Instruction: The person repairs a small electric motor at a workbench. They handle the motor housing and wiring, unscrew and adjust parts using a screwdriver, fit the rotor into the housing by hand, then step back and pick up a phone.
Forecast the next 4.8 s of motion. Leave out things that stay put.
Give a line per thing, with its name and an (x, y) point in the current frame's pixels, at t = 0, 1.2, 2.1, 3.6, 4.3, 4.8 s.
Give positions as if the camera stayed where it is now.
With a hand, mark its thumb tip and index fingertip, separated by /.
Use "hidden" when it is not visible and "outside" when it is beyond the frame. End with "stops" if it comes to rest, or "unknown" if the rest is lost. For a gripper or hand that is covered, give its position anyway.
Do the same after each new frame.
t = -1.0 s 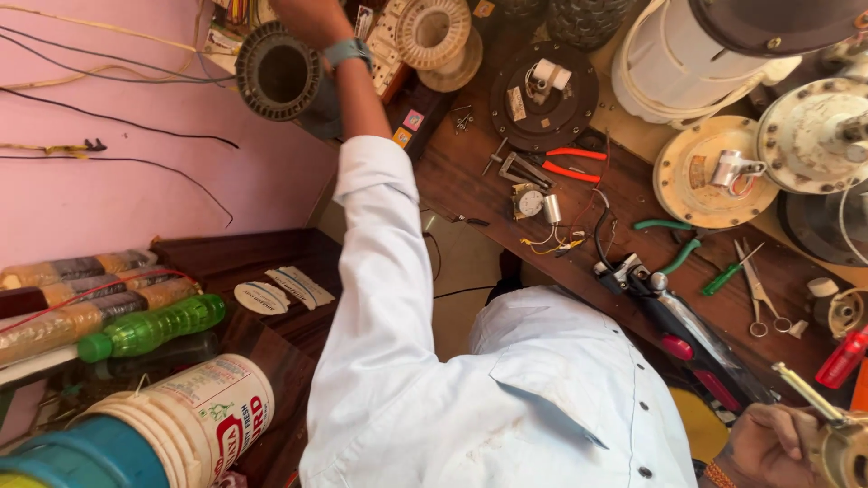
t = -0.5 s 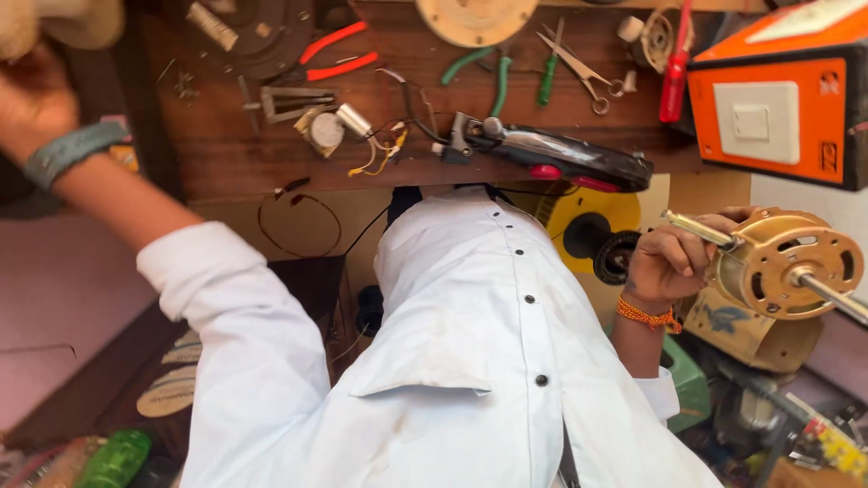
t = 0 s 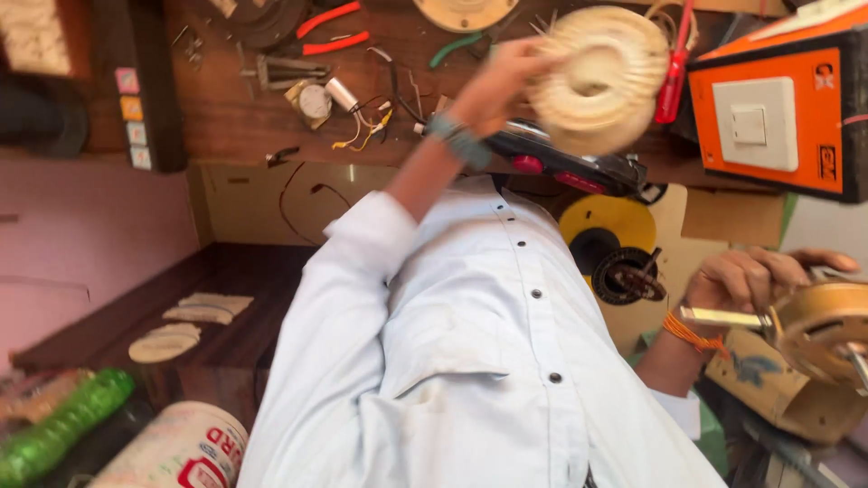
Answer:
cream round motor stator housing: (598, 79) (562, 72) stops
gold motor cover with rotor shaft: (827, 332) (628, 50) (580, 64) stops
left hand: (552, 61)/(561, 54) (426, 116)/(437, 121) (460, 240)/(461, 224) (425, 330)/(424, 325) (398, 322)/(395, 318) (388, 271)/(390, 264)
right hand: (818, 294)/(836, 272) (559, 53)/(591, 33) (534, 261)/(532, 250) (372, 211)/(376, 216) (563, 277)/(550, 277) (513, 311)/(517, 309)

